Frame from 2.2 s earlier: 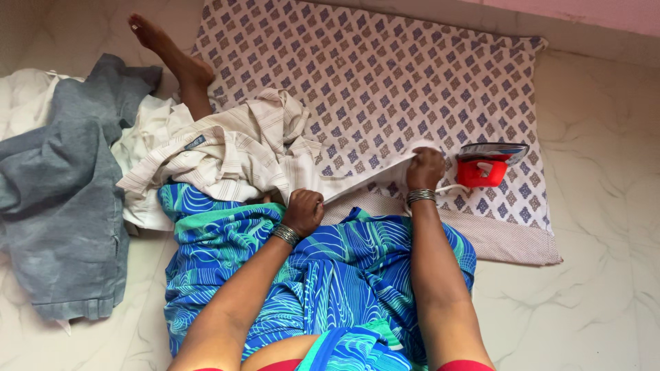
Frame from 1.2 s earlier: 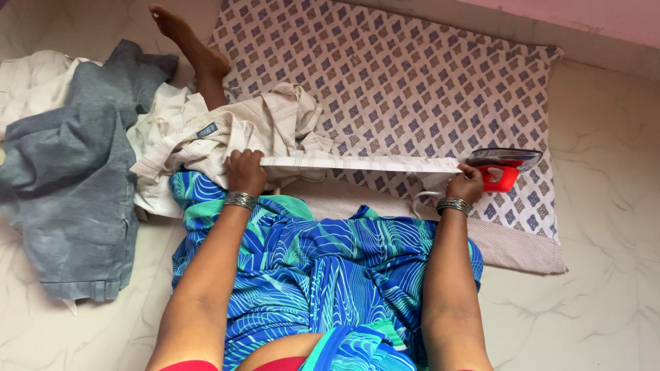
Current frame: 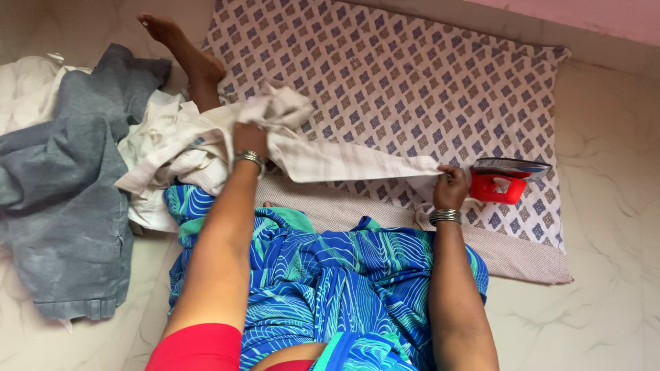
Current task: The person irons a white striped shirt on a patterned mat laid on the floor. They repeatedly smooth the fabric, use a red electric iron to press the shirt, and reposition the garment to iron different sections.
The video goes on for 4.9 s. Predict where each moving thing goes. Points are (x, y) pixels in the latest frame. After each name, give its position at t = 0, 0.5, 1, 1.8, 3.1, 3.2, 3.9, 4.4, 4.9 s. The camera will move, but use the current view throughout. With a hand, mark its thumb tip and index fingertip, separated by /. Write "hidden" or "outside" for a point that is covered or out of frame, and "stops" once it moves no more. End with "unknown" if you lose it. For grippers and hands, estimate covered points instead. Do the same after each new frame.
white striped shirt: (232, 134) (252, 140) (247, 142) (279, 138) (284, 152) (284, 152) (281, 153) (277, 153) (274, 147)
left hand: (262, 140)/(260, 136) (250, 142)/(263, 119) (233, 133)/(240, 126) (299, 193)/(305, 189) (301, 218)/(310, 213) (300, 220)/(309, 216) (307, 222)/(316, 218) (317, 205)/(324, 200) (317, 205)/(308, 174)
right hand: (446, 172)/(443, 169) (453, 173)/(450, 167) (445, 160)/(440, 152) (446, 153)/(457, 135) (441, 145)/(450, 137) (449, 139)/(458, 130) (440, 146)/(452, 129) (434, 172)/(439, 168) (497, 187)/(522, 185)

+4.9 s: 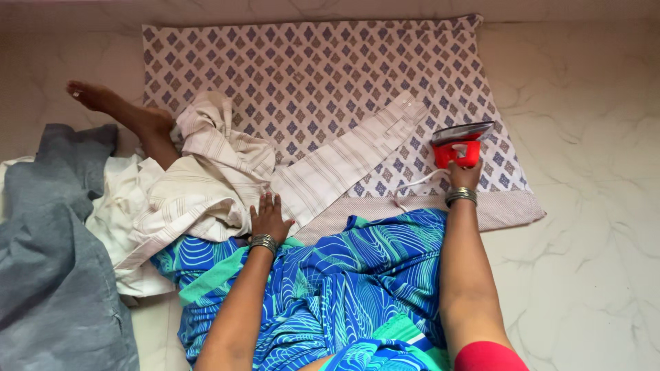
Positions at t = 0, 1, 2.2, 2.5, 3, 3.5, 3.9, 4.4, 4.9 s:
red electric iron: (458, 146) (334, 163) (300, 197) (317, 187) (366, 168) (317, 192) (332, 182) (372, 158) (397, 140)
left hand: (293, 221)/(276, 194) (260, 201)/(252, 181) (259, 191)/(246, 182) (279, 198)/(251, 178) (297, 218)/(278, 183) (300, 221)/(274, 185) stops
right hand: (451, 156)/(471, 147) (342, 173)/(348, 159) (298, 186)/(309, 177) (315, 176)/(325, 167) (367, 153)/(380, 147) (315, 183)/(325, 167) (331, 175)/(340, 165) (370, 148)/(380, 140) (397, 129)/(409, 122)

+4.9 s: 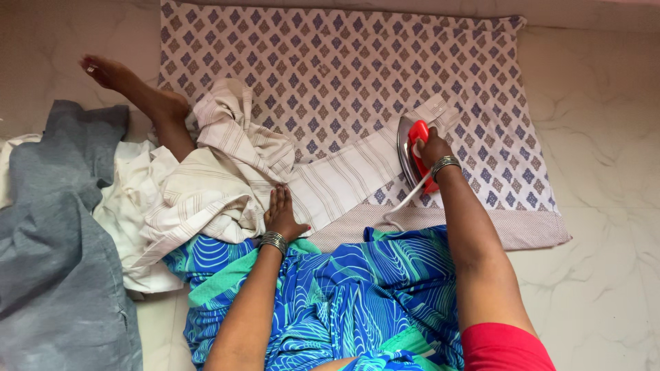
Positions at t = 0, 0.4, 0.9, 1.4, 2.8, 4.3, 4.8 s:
red electric iron: (418, 151) (427, 144) (391, 172) (339, 198) (352, 193) (434, 147) (467, 156)
right hand: (418, 140)/(431, 133) (428, 132)/(441, 127) (389, 163)/(399, 150) (339, 193)/(343, 183) (346, 188)/(352, 176) (437, 147)/(449, 125) (474, 156)/(486, 129)

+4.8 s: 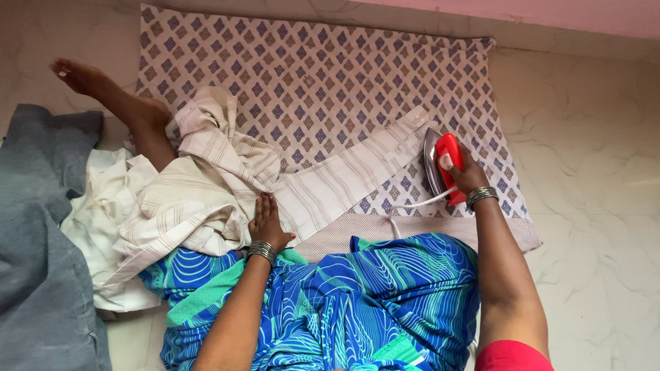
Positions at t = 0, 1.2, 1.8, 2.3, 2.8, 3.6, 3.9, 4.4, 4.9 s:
red electric iron: (444, 167) (431, 134) (441, 154) (446, 179) (401, 189) (432, 167) (435, 165) (440, 175) (442, 161)
right hand: (451, 168)/(462, 141) (440, 128)/(451, 104) (447, 147)/(464, 128) (449, 167)/(467, 149) (411, 188)/(412, 163) (440, 164)/(448, 141) (445, 162)/(451, 138) (448, 173)/(453, 148) (450, 158)/(458, 134)

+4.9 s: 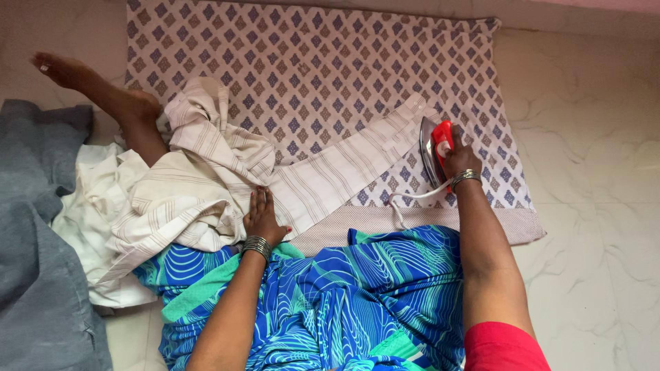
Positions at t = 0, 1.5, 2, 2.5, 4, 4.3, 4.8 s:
red electric iron: (438, 153) (426, 173) (303, 200) (348, 182) (347, 177) (392, 157) (365, 174)
right hand: (446, 150)/(455, 125) (428, 176)/(441, 145) (300, 199)/(291, 176) (353, 180)/(344, 161) (348, 174)/(340, 156) (397, 154)/(397, 131) (362, 168)/(365, 150)

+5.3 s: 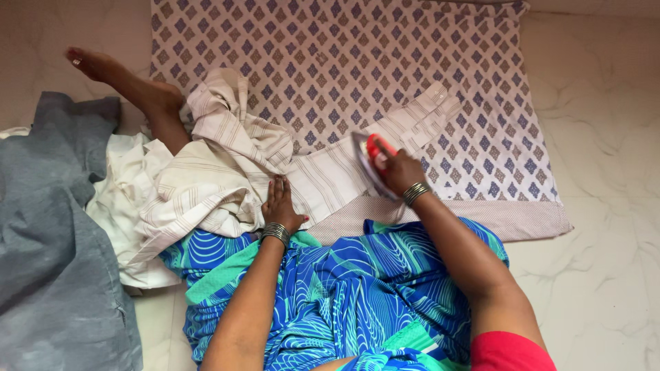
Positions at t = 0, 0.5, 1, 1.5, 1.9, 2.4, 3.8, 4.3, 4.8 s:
red electric iron: (377, 163) (425, 143) (331, 201) (431, 157) (459, 159) (539, 148) (502, 172) stops
left hand: (307, 218)/(283, 176) (305, 219)/(282, 177) (306, 217)/(282, 176) (304, 217)/(281, 175) (303, 216)/(281, 175) (305, 218)/(285, 177) outside unknown
right hand: (378, 161)/(377, 140) (430, 134)/(435, 107) (333, 201)/(322, 182) (433, 151)/(437, 127) (460, 156)/(482, 137) (507, 155)/(548, 156) (505, 184)/(537, 194) (518, 196)/(542, 198) (327, 206)/(327, 190)

